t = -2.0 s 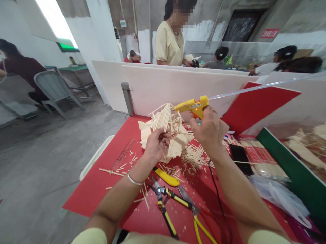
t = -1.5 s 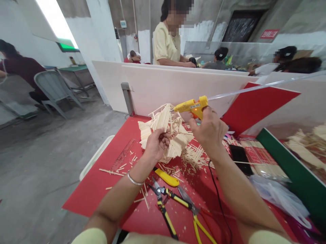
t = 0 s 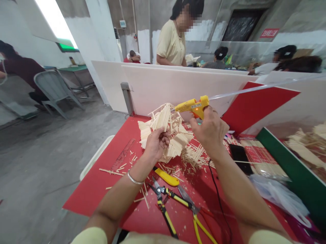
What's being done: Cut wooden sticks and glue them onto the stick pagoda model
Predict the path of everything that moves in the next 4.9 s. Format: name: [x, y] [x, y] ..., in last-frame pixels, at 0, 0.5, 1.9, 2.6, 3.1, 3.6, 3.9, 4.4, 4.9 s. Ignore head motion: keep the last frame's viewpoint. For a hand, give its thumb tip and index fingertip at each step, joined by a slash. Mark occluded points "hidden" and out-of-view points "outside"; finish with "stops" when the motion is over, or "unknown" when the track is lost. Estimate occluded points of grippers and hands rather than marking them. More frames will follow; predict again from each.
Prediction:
yellow hot glue gun: [196, 106] [194, 107] [193, 109] [193, 105] [191, 99] [192, 100] [192, 99] [192, 101] [191, 102]
right hand: [193, 116]/[203, 109] [193, 115]/[202, 110] [194, 119]/[204, 110] [193, 114]/[203, 106] [191, 110]/[201, 100] [191, 110]/[200, 100] [191, 110]/[201, 101] [191, 112]/[201, 105] [187, 111]/[196, 110]

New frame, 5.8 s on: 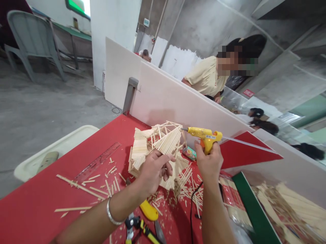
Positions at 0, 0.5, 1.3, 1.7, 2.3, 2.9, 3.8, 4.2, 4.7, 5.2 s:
yellow hot glue gun: [206, 136] [204, 136] [213, 154] [228, 221] [231, 225] [207, 148] [194, 185] [168, 180] [174, 175] [221, 235]
left hand: [172, 154]/[170, 158] [171, 153]/[170, 157] [170, 165]/[169, 161] [164, 193]/[165, 195] [177, 236]/[174, 219] [165, 171]/[163, 159] [176, 167]/[171, 163] [164, 178]/[163, 181] [155, 171]/[159, 171] [175, 231]/[172, 234]
right hand: [197, 143]/[203, 146] [197, 143]/[203, 145] [200, 168]/[211, 169] outside outside [212, 165]/[214, 162] [202, 201]/[206, 191] [183, 195]/[188, 188] [187, 194]/[188, 183] outside

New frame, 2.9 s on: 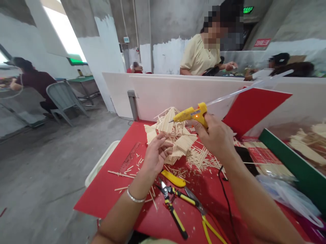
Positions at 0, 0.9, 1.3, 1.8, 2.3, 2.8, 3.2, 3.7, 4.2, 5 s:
yellow hot glue gun: [194, 115] [198, 146] [173, 146] [182, 146] [245, 183] [217, 189] [221, 192] stops
long wooden stick: hidden hidden hidden hidden hidden hidden hidden hidden [206, 165] [172, 175]
left hand: [166, 139]/[164, 134] [175, 136]/[173, 136] [170, 146]/[170, 149] [163, 144]/[166, 144] [191, 179]/[190, 182] [173, 182]/[174, 179] [151, 174]/[152, 172] [143, 167]/[146, 164] [152, 169]/[152, 173] [154, 170]/[158, 168]
right hand: [194, 122]/[200, 121] [201, 151]/[201, 143] [182, 149]/[180, 141] [193, 154]/[190, 144] [245, 193]/[248, 194] [227, 191]/[229, 189] unknown

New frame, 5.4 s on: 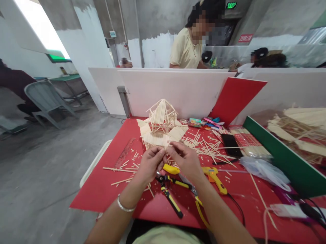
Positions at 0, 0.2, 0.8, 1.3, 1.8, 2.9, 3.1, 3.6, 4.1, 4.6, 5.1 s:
scissors with yellow and red loop handles: [197, 199] [197, 199] [197, 199] [197, 199] [197, 199] [197, 196] [198, 195] [220, 194] [192, 163] [182, 160] [150, 170]
short wooden stick: [166, 148] [171, 143] [166, 151] [159, 163] [155, 164] [172, 169] [172, 169] [170, 156] [172, 146] [160, 147] [132, 164]
left hand: [164, 150]/[165, 154] [170, 148]/[170, 152] [170, 150]/[169, 147] [161, 163]/[163, 165] [157, 166]/[158, 164] [174, 170]/[174, 168] [174, 172]/[174, 169] [171, 157]/[172, 156] [175, 148]/[176, 147] [163, 148]/[167, 148] [135, 164]/[138, 161]
right hand: [169, 149]/[167, 143] [176, 135]/[172, 136] [186, 155]/[180, 152] [175, 193]/[175, 183] [167, 198]/[172, 181] [211, 214]/[204, 192] [211, 212]/[205, 191] [215, 205]/[212, 178] [188, 167]/[186, 151] [177, 167]/[175, 149] [149, 174]/[148, 162]

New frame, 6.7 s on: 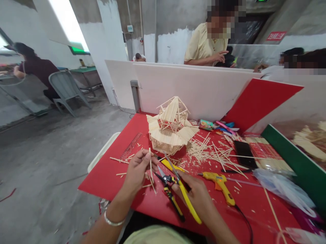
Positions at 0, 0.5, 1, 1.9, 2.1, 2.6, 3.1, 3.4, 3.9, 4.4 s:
scissors with yellow and red loop handles: [179, 180] [196, 187] [204, 194] [180, 170] [183, 173] [190, 183] [190, 179] stops
short wooden stick: [150, 161] [165, 153] [169, 158] [156, 158] [161, 155] [176, 142] [183, 131] [191, 115] [184, 106] [182, 107]
left hand: [152, 153]/[154, 155] [165, 145]/[162, 146] [169, 152]/[166, 151] [158, 157]/[158, 154] [163, 155]/[163, 151] [180, 141]/[175, 140] [184, 133]/[181, 134] [185, 130]/[183, 133] [176, 94]/[179, 93] [179, 93]/[175, 96]
right hand: [175, 184]/[174, 171] [192, 191]/[191, 176] [201, 196]/[203, 185] [179, 175]/[180, 165] unknown

